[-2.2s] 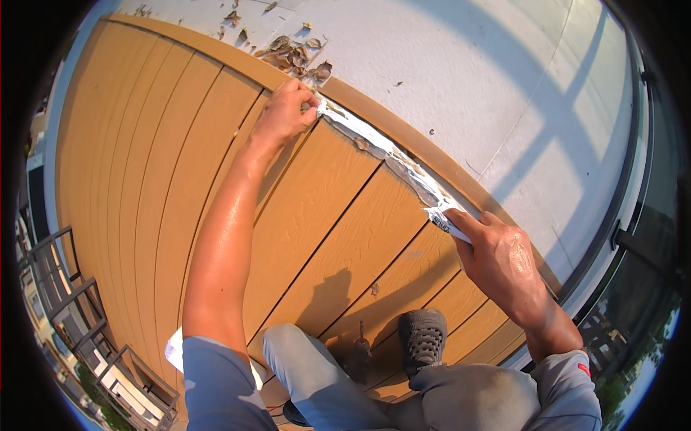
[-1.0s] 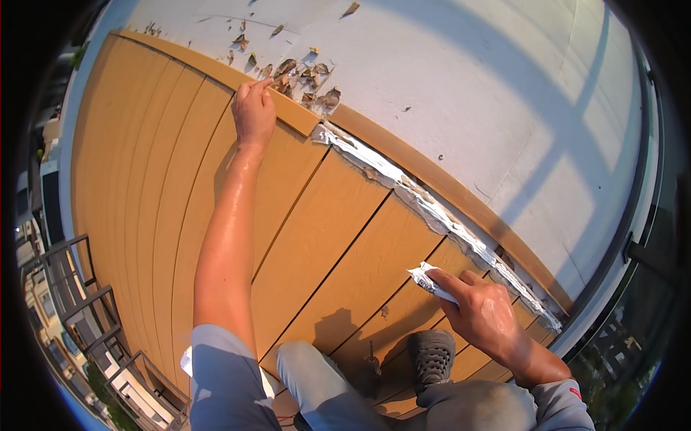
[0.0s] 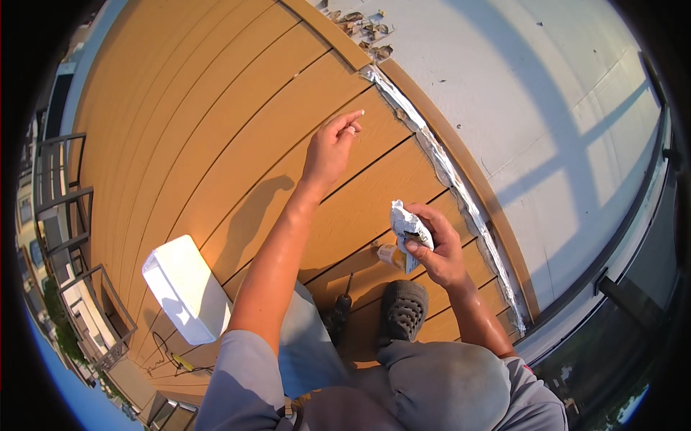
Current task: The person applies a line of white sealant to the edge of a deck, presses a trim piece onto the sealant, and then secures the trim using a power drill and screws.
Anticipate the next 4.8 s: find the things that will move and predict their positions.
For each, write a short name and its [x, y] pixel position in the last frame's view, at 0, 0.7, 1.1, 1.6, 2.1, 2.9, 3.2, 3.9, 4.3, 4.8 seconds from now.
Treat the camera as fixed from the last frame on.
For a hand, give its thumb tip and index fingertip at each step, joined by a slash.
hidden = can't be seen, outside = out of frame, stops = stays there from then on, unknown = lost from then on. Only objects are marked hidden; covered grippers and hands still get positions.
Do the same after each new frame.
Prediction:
crumpled white sealant pouch: [410, 231] [418, 221] [409, 223] [255, 199] [171, 300] [185, 276] [187, 278] hidden hidden hidden
long tan trim strip: [476, 178] [476, 178] [476, 178] [476, 178] [476, 178] [476, 178] [476, 178] [476, 178] [486, 182] [495, 172]
left hand: [353, 129]/[361, 116] [362, 84]/[364, 79] [375, 203]/[384, 176] [282, 257]/[255, 225] [176, 313]/[167, 310] [184, 284]/[191, 284] [186, 289]/[193, 289] [197, 249]/[191, 231] [307, 199]/[314, 176] [406, 160]/[423, 140]
right hand: [405, 248]/[406, 210] [414, 231]/[416, 199] [405, 237]/[407, 193] [274, 258]/[263, 189] [417, 269]/[417, 239] [459, 247]/[460, 218] [467, 250]/[467, 225] [509, 210]/[514, 197] [498, 214]/[503, 206] [496, 218]/[502, 211]

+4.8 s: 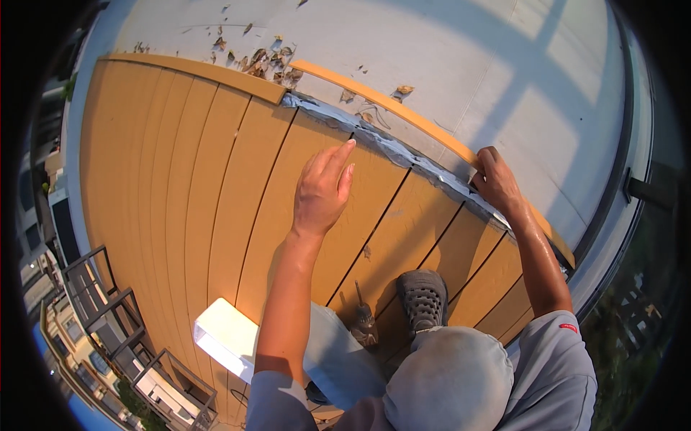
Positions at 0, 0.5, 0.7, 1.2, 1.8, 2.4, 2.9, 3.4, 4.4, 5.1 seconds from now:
long tan trim strip: [437, 131] [435, 111] [433, 113] [416, 114] [398, 142] [397, 152] [422, 163] [437, 174] [388, 162] [384, 158]
left hand: [345, 167]/[349, 141] [335, 155]/[335, 146] [338, 149]/[338, 142] [319, 157]/[318, 144] [372, 130]/[368, 105] [370, 141]/[367, 116] [356, 134]/[360, 112] [340, 134]/[340, 113] [321, 127]/[312, 112] [325, 125]/[313, 109]
right hand: [479, 171]/[481, 161] [482, 165]/[487, 153] [482, 165]/[489, 157] [470, 171]/[465, 143] [466, 195]/[459, 169] [463, 206]/[461, 170] [455, 204]/[461, 177] [522, 226]/[526, 225] [456, 192]/[461, 178] [419, 156]/[422, 144]

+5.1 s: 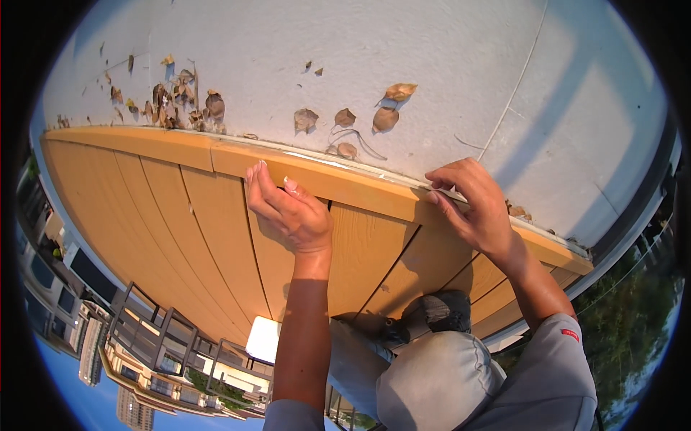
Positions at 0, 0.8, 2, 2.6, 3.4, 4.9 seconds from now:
long tan trim strip: [383, 197] [373, 193] [385, 199] [394, 203] [404, 212] [446, 213]
left hand: [287, 181]/[261, 164] [287, 182]/[259, 162] [285, 187]/[256, 162] [275, 195]/[245, 167] [263, 190]/[237, 165] [239, 174]/[220, 158]
right hand: [432, 199]/[436, 182] [356, 177]/[340, 155] [413, 188]/[375, 173] [476, 221]/[452, 199] [528, 204]/[518, 184] [562, 216]/[569, 211]

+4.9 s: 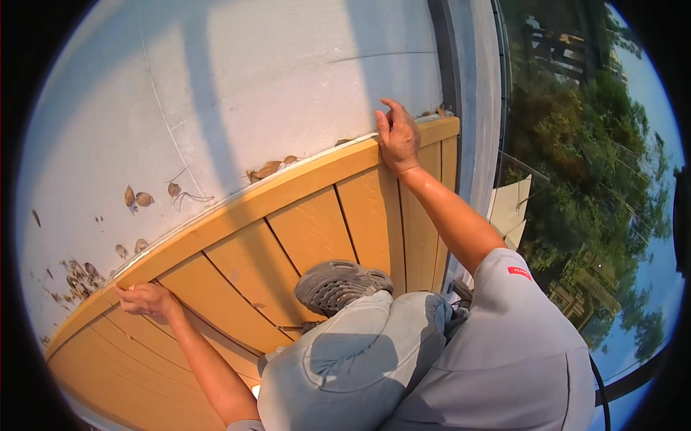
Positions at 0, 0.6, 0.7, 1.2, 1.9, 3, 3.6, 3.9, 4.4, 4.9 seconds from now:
long tan trim strip: [248, 208] [222, 206] [222, 206] [219, 200] [205, 189] [226, 214] [236, 169] [231, 170] [217, 203] [237, 192]
left hand: [135, 278]/[118, 276] [145, 258]/[121, 260] [145, 257]/[121, 260] [143, 247]/[123, 251] [85, 267]/[73, 280] [84, 287]/[73, 296] [91, 259]/[80, 270] [93, 259]/[81, 269] [172, 253]/[136, 249] [227, 233]/[178, 229]
right hand: [391, 112]/[398, 101] [418, 101]/[424, 89] [418, 100]/[424, 89] [426, 97]/[427, 85] [412, 93]/[416, 87] [399, 107]/[400, 92] [443, 92]/[445, 77] [440, 94]/[440, 79] [432, 98]/[432, 82] [423, 96]/[428, 81]

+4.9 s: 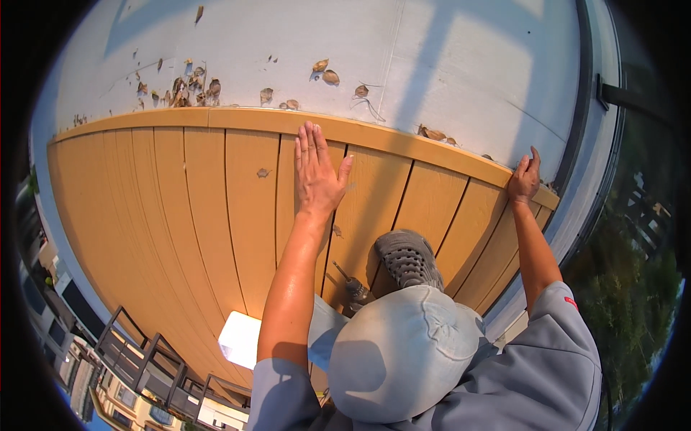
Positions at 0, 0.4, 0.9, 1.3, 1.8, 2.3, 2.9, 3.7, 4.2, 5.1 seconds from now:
long tan trim strip: [373, 137] [370, 138] [362, 134] [373, 136] [285, 366] stops
left hand: [349, 155]/[316, 125] [329, 154]/[298, 128] [279, 207]/[258, 192] [336, 211]/[329, 190] [335, 207]/[343, 177] [303, 251]/[306, 232] [252, 351]/[246, 332] [365, 384]/[362, 377] [374, 362]/[372, 363] [372, 379]/[365, 383]
right hand: [526, 155]/[532, 147] [524, 152]/[533, 144] [523, 151]/[534, 145] [506, 162]/[514, 147] [457, 155]/[459, 134] [422, 184]/[417, 162] [417, 207]/[407, 186] [359, 181]/[336, 174] [266, 180]/[237, 171] [297, 351]/[288, 349]

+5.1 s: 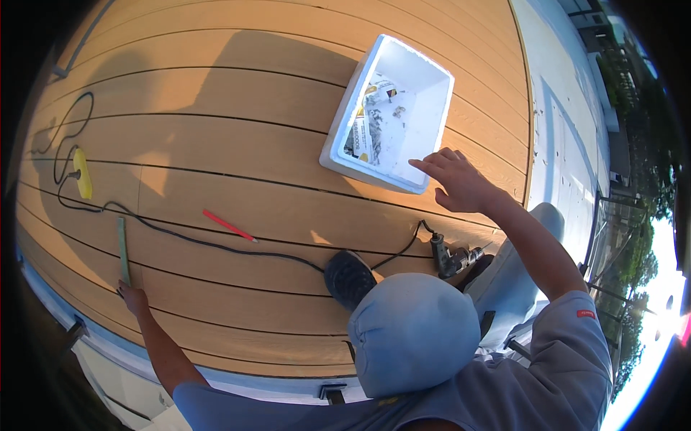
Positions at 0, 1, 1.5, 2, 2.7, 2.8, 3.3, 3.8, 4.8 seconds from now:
claw hammer with pale handle: [124, 262] [393, 193] [483, 180] [471, 185] [473, 191] stops
gray corded power drill: [453, 259] [453, 259] [453, 259] [453, 259] [451, 259] [450, 259] [452, 255] [442, 237] [465, 267]
left hand: [131, 289]/[117, 278] [324, 234]/[328, 163] [408, 146]/[392, 152] [418, 187]/[407, 171] [369, 135]/[373, 131] [367, 138]/[369, 137] [383, 126]/[384, 124] [416, 184]/[410, 180] [374, 209]/[376, 207]
right hand: [434, 188]/[422, 168] [408, 216]/[398, 191] [483, 197]/[488, 190] [469, 196]/[475, 192] [453, 276]/[454, 247] [453, 275]/[453, 246] [458, 265]/[454, 239] [439, 263]/[429, 257] [463, 290]/[463, 286]

